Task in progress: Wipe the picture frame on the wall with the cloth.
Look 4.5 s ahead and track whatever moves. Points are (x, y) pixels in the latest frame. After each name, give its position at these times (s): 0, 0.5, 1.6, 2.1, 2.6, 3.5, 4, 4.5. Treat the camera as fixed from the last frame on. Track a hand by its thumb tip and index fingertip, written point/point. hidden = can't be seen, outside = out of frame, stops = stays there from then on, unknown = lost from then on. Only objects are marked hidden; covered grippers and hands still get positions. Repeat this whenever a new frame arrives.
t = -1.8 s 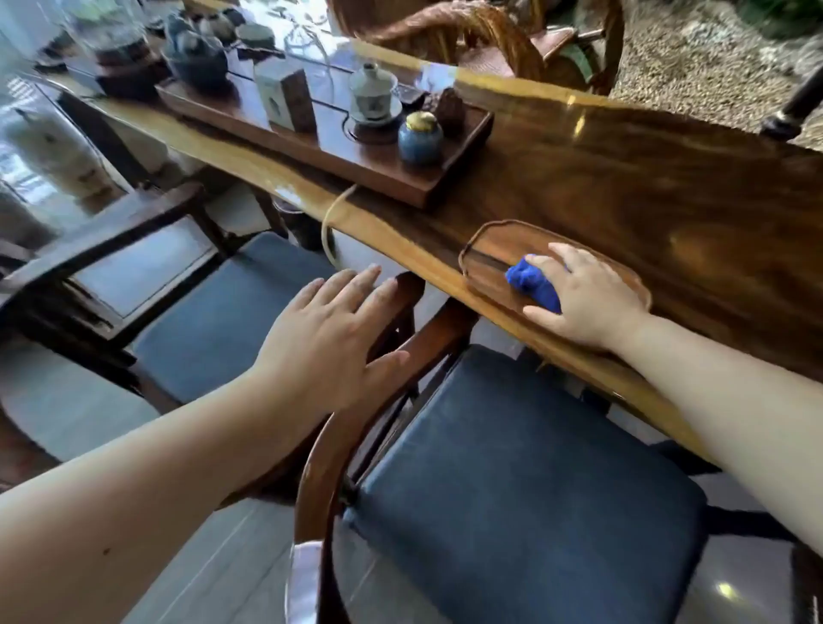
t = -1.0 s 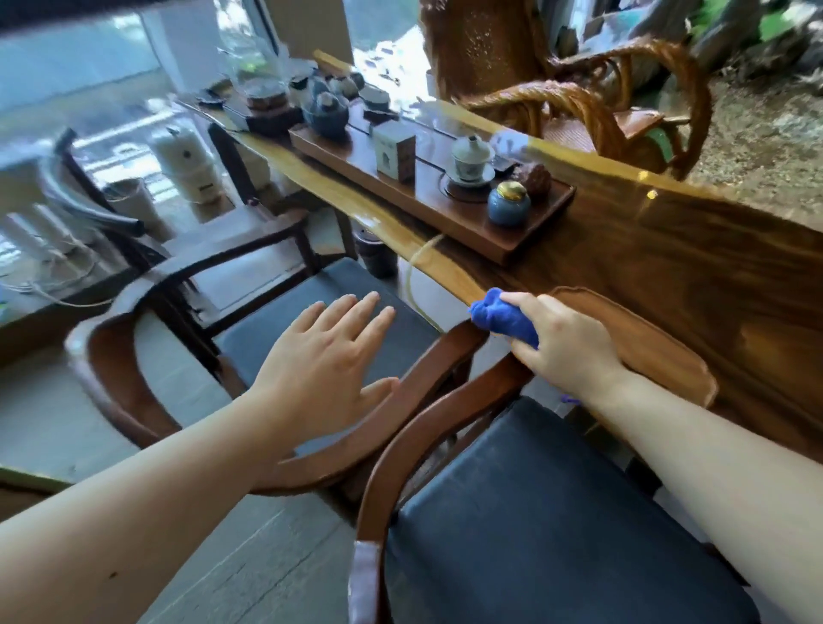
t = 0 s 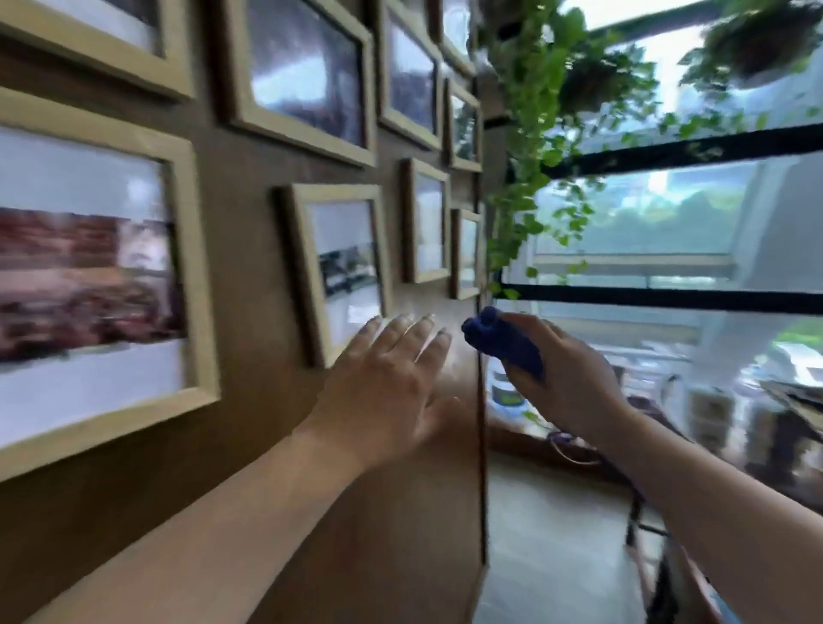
blue cloth: (502, 341) (267, 244) (65, 241) (115, 327) (106, 400) (354, 249) (345, 230) (344, 250)
left hand: (455, 403)/(443, 331) (172, 320)/(126, 227) outside outside outside (269, 257)/(256, 176) (332, 260)/(319, 183) (331, 263)/(318, 187)
right hand: (507, 370)/(501, 318) (274, 279)/(261, 212) (92, 298)/(56, 221) (133, 367)/(100, 310) (136, 434)/(82, 388) (359, 270)/(354, 229) (352, 262)/(339, 223) (354, 275)/(337, 238)

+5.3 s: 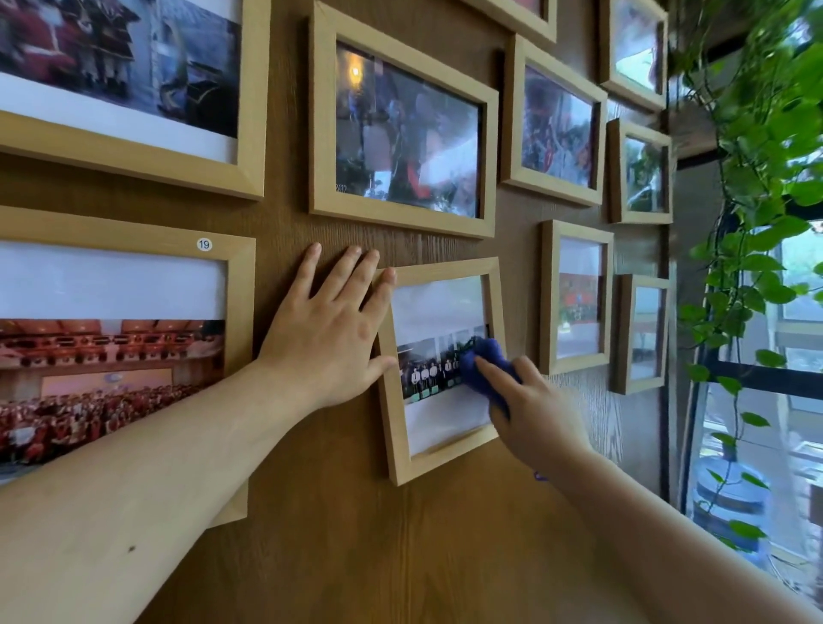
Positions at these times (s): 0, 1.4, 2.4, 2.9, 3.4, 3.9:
blue cloth: (487, 371) (397, 91) (378, 146) (409, 184) (471, 191) (339, 60)
left hand: (403, 354)/(389, 261) (355, 184)/(327, 84) (341, 215)/(312, 142) (340, 215)/(311, 142) (341, 217)/(311, 143) (197, 118)/(152, 8)
right hand: (492, 403)/(478, 360) (398, 126)/(393, 67) (391, 184)/(371, 122) (420, 217)/(400, 169) (480, 217)/(464, 177) (354, 110)/(323, 31)

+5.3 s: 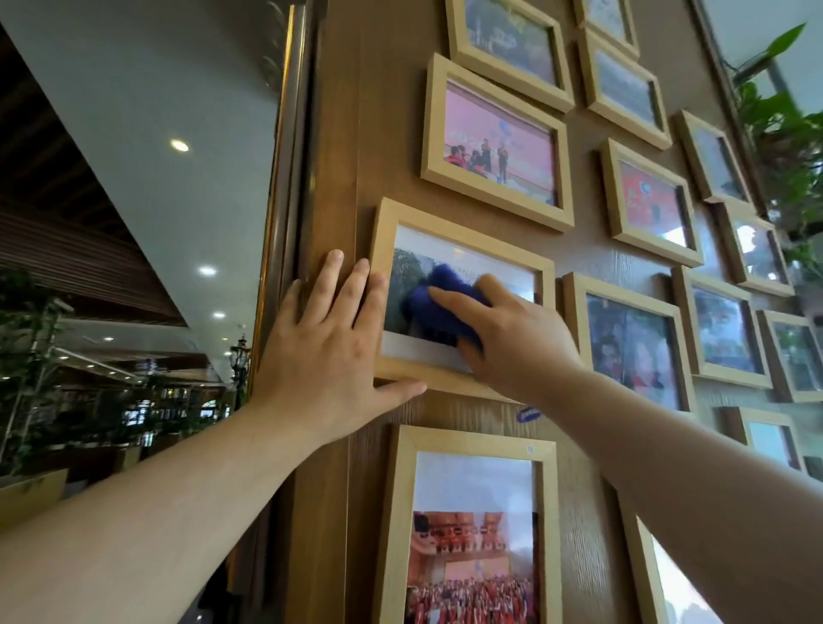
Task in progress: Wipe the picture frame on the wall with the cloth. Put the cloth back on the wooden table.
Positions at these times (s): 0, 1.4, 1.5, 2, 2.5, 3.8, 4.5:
blue cloth: (441, 306) (615, 378) (632, 394) (819, 499) outside hidden hidden
left hand: (430, 378)/(377, 270) (456, 401)/(408, 294) (498, 422)/(450, 314) (793, 561)/(716, 438) outside unknown
right hand: (456, 340)/(439, 290) (632, 405)/(604, 360) (652, 423)/(622, 377) outside/(798, 480) outside unknown

